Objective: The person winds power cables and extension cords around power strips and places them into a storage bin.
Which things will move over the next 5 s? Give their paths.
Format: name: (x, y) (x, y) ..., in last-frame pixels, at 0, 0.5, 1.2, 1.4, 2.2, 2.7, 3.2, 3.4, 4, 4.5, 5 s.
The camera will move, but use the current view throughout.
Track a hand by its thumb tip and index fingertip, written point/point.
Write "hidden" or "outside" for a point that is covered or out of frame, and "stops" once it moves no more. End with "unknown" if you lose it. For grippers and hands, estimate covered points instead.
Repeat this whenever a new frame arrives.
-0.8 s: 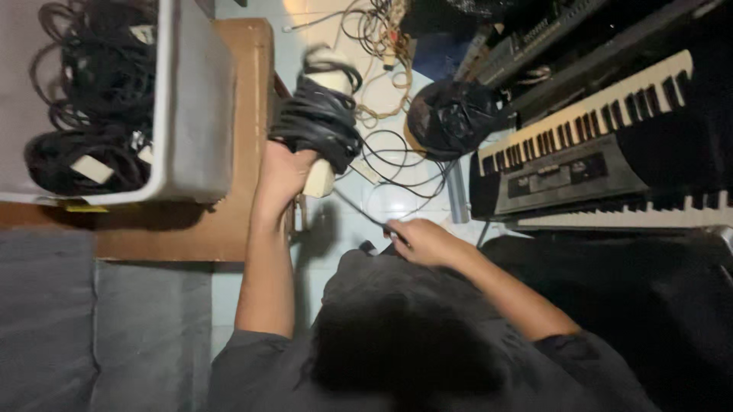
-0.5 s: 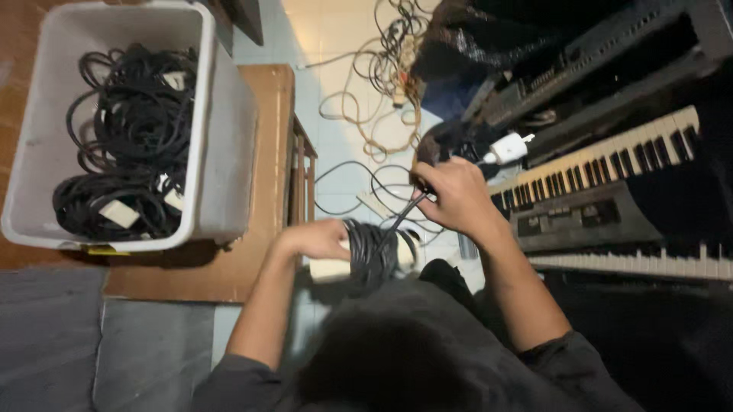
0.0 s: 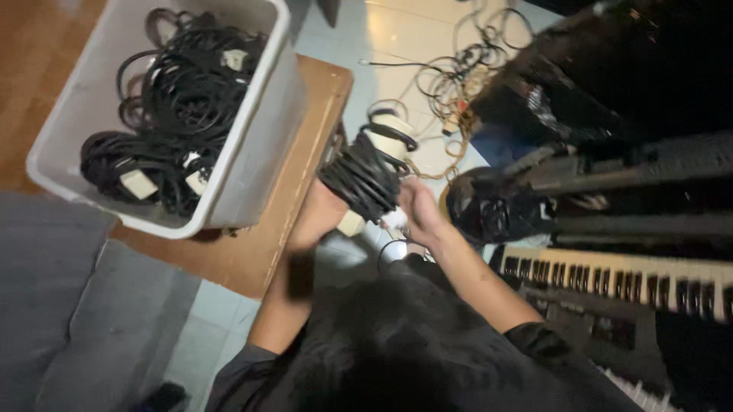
white power strip wound with black cord: (366, 177) (360, 153) (215, 169) (190, 179) (210, 182) (233, 179) (240, 177) (241, 176) (236, 179) (230, 197) (236, 208)
left hand: (359, 184)/(360, 163) (397, 197)/(397, 178) (178, 191)/(110, 187) (168, 199)/(102, 204) (192, 191)/(153, 208) (225, 191)/(195, 204) (227, 191)/(204, 208) (224, 192)/(203, 207) (188, 146)/(149, 156) (202, 172)/(166, 178) (225, 173)/(196, 175)
right hand: (402, 180)/(374, 190) (384, 185)/(381, 124) (285, 170)/(219, 121) (246, 161)/(166, 149) (228, 175)/(194, 174) (262, 186)/(203, 178) (273, 173)/(215, 165) (267, 174)/(215, 166) (253, 183)/(201, 161) (248, 208)/(194, 181) (282, 214)/(245, 195)

